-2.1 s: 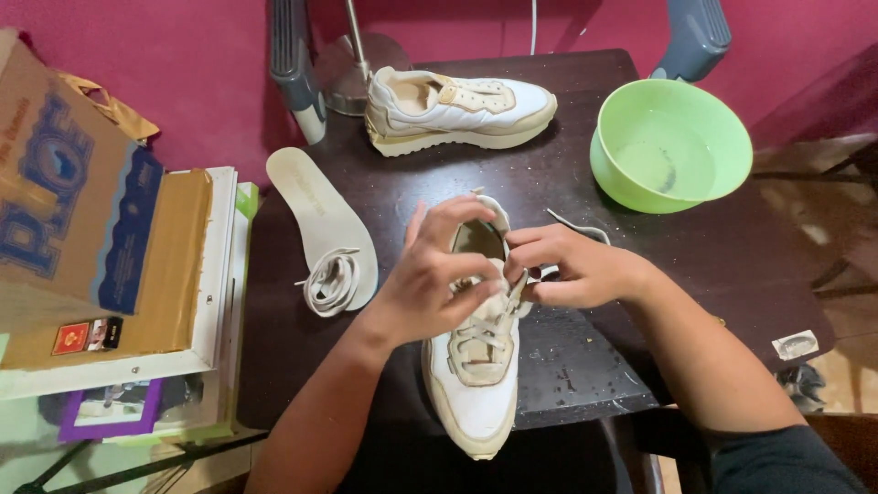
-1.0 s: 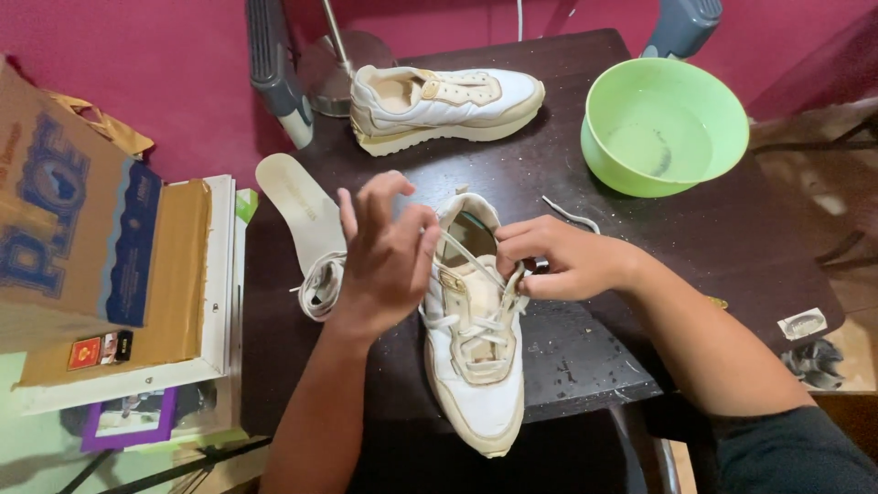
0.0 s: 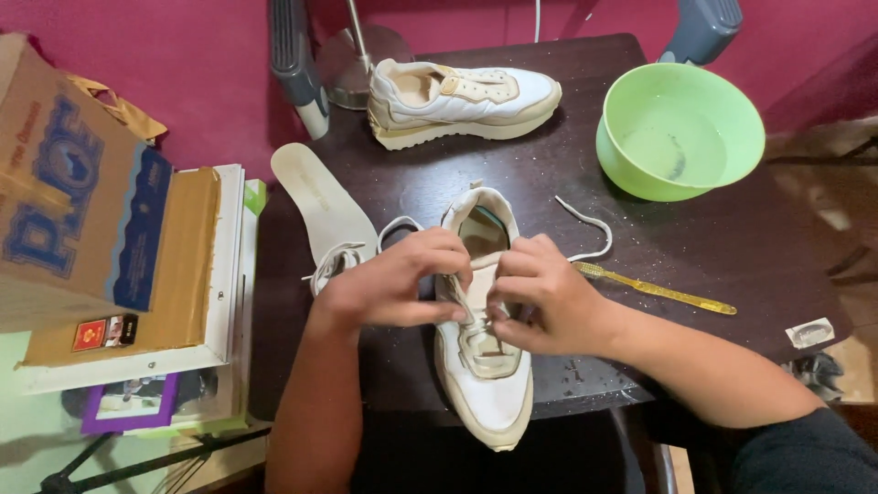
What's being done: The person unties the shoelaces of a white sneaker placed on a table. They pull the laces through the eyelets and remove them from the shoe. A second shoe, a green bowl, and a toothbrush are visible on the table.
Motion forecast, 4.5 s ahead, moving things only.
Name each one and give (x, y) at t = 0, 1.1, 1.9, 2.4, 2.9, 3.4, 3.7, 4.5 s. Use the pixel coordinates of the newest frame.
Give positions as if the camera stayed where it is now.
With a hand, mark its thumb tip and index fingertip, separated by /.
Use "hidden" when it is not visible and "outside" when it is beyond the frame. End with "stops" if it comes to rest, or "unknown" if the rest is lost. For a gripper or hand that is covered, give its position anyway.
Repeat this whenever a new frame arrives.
white and beige sneaker: (483, 322) (504, 311) (499, 321) (497, 316) (495, 321) (496, 316) (493, 323) (500, 323)
white shoelace: (483, 327) (509, 303) (494, 317) (501, 318) (492, 320) (513, 294) (488, 321) (524, 303)
left hand: (469, 312)/(472, 294) (498, 293)/(479, 299) (472, 316)/(474, 293) (480, 312)/(469, 298) (483, 317)/(471, 292) (474, 310)/(472, 296) (478, 303)/(480, 297) (499, 291)/(491, 299)
right hand: (491, 314)/(508, 312) (545, 252)/(561, 262) (501, 305)/(509, 299) (518, 287)/(541, 294) (496, 307)/(503, 303) (545, 248)/(540, 236) (487, 303)/(509, 308) (538, 269)/(517, 255)

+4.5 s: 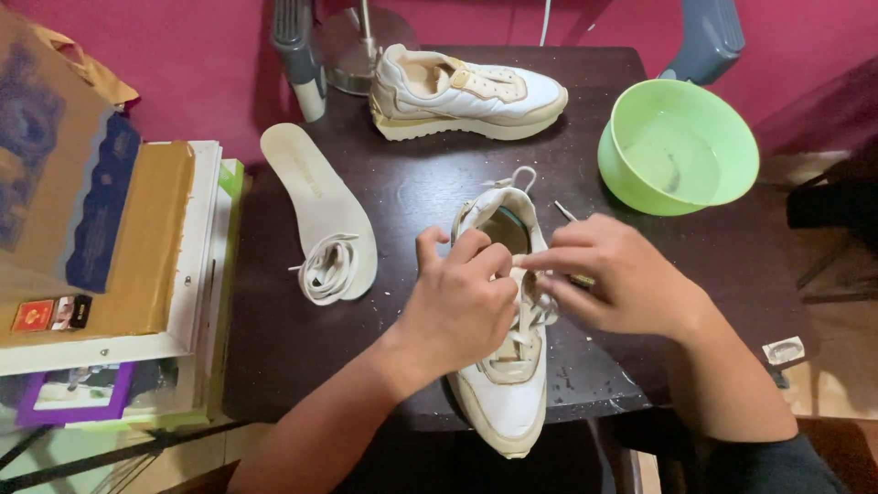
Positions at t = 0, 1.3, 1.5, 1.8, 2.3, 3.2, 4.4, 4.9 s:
white and beige sneaker: (502, 329) (503, 332) (504, 330) (499, 325) (504, 332) (498, 330) (502, 319) (505, 312)
white shoelace: (528, 310) (544, 311) (535, 314) (515, 307) (528, 321) (523, 320) (502, 334) (510, 339)
left hand: (502, 297)/(494, 304) (513, 312)/(512, 296) (520, 305)/(514, 304) (463, 251)/(463, 248) (514, 305)/(513, 308) (500, 289)/(483, 299) (471, 246)/(482, 226) (508, 303)/(475, 289)
right hand: (546, 276)/(524, 261) (549, 294)/(546, 299) (549, 295)/(545, 298) (546, 297)/(544, 296) (543, 295)/(536, 299) (540, 293)/(536, 298) (533, 286)/(520, 278) (519, 319)/(540, 319)

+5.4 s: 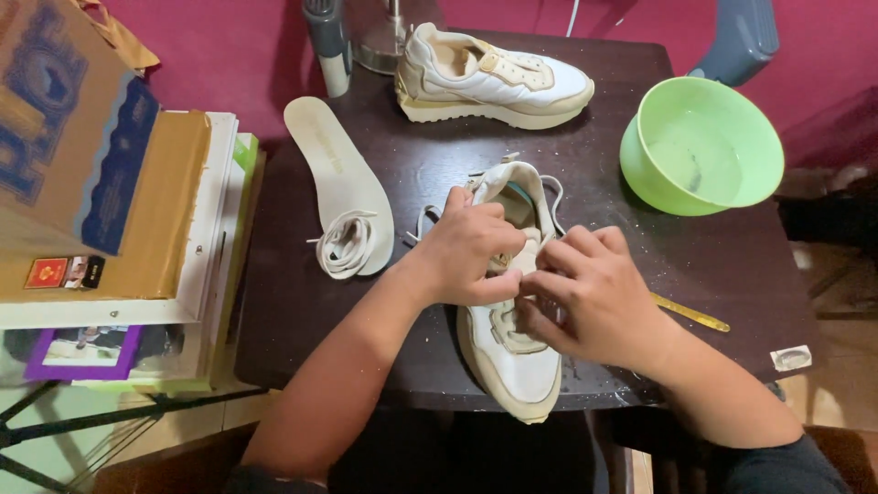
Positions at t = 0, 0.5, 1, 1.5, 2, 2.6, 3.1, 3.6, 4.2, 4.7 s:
white shoelace: (510, 316) (549, 280) (512, 310) (536, 284) (546, 271) (542, 289) (544, 283) (548, 303) stops
left hand: (522, 274)/(493, 265) (515, 270)/(483, 263) (515, 268)/(488, 259) (520, 270)/(488, 265) (512, 275)/(491, 268) (512, 275)/(491, 266) (515, 273)/(493, 265) (520, 317)/(501, 297) (514, 289)/(508, 284) (516, 290)/(516, 282)
right hand: (536, 297)/(541, 293) (594, 245)/(616, 246) (515, 292)/(537, 298) (543, 280)/(541, 260) (611, 220)/(619, 225) (570, 249)/(584, 252) (566, 261)/(580, 264) (532, 252)/(549, 271) (527, 250)/(551, 274) (524, 245)/(538, 269)

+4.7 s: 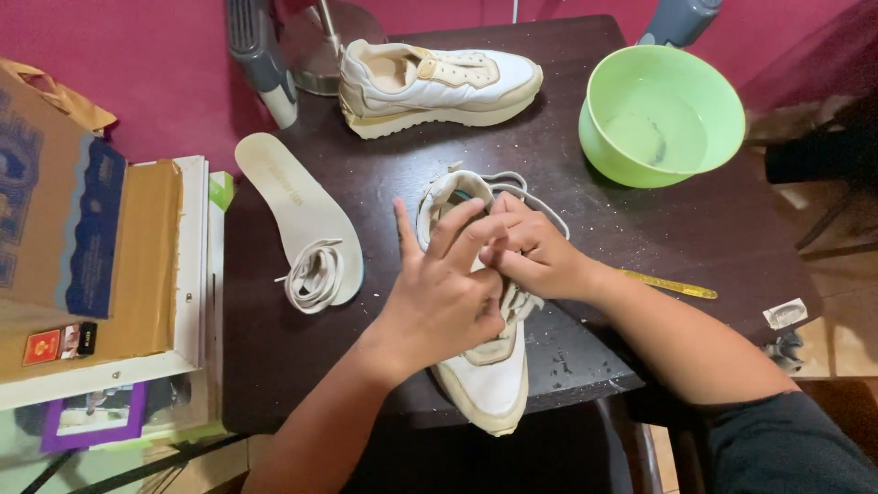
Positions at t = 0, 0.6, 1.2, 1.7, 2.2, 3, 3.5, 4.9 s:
left hand: (483, 298)/(480, 291) (495, 296)/(482, 292) (496, 307)/(491, 294) (480, 294)/(472, 285) (498, 305)/(494, 298) (453, 274)/(443, 276) (493, 302)/(499, 284) (464, 323)/(459, 332)
right hand: (484, 251)/(503, 272) (485, 242)/(507, 273) (491, 232)/(515, 267) (495, 231)/(516, 269) (499, 219)/(517, 259) (497, 224)/(521, 260) (493, 236)/(518, 265) (489, 241)/(516, 266)

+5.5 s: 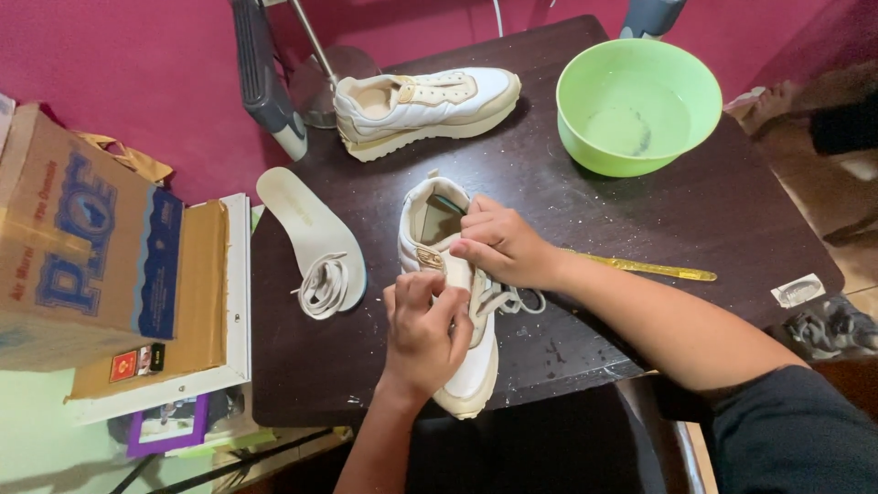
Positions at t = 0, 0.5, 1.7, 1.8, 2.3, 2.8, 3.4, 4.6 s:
white shoelace: (494, 301) (495, 298) (497, 307) (504, 295) (520, 357) (526, 330) (512, 303) (444, 324)
left hand: (462, 310)/(462, 310) (455, 307)/(459, 283) (459, 312)/(473, 290) (456, 310)/(467, 292) (453, 299)/(461, 288) (446, 304)/(446, 310) (462, 292)/(459, 282) (406, 300)/(414, 313)
right hand: (453, 243)/(487, 262) (452, 242)/(485, 262) (485, 310)/(521, 269) (487, 323)/(532, 285) (562, 418)/(558, 391) (451, 267)/(449, 265) (452, 258)/(461, 265) (460, 252)/(457, 262)

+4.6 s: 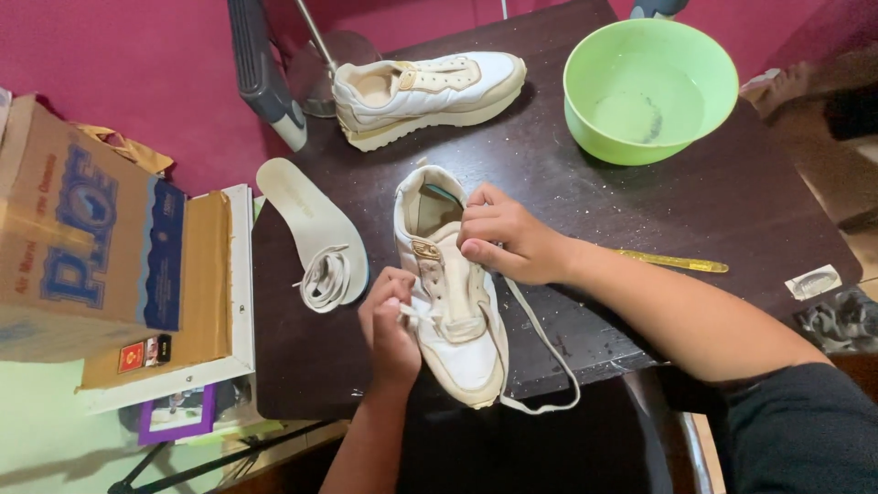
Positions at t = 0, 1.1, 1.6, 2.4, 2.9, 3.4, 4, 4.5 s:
white and beige sneaker: (450, 285) (433, 292) (433, 292) (433, 292) (436, 285) (426, 285) (426, 286) (416, 292)
white shoelace: (446, 321) (458, 320) (417, 208) (449, 229) (449, 251) (443, 253) (439, 250) (430, 245)
left hand: (407, 297)/(415, 310) (386, 389)/(375, 341) (426, 102)/(407, 91) (432, 338)/(384, 284) (480, 374)/(418, 282) (459, 361)/(415, 285) (397, 267)/(398, 266) (358, 271)/(378, 282)
right hand: (462, 249)/(459, 259) (541, 352)/(484, 311) unknown

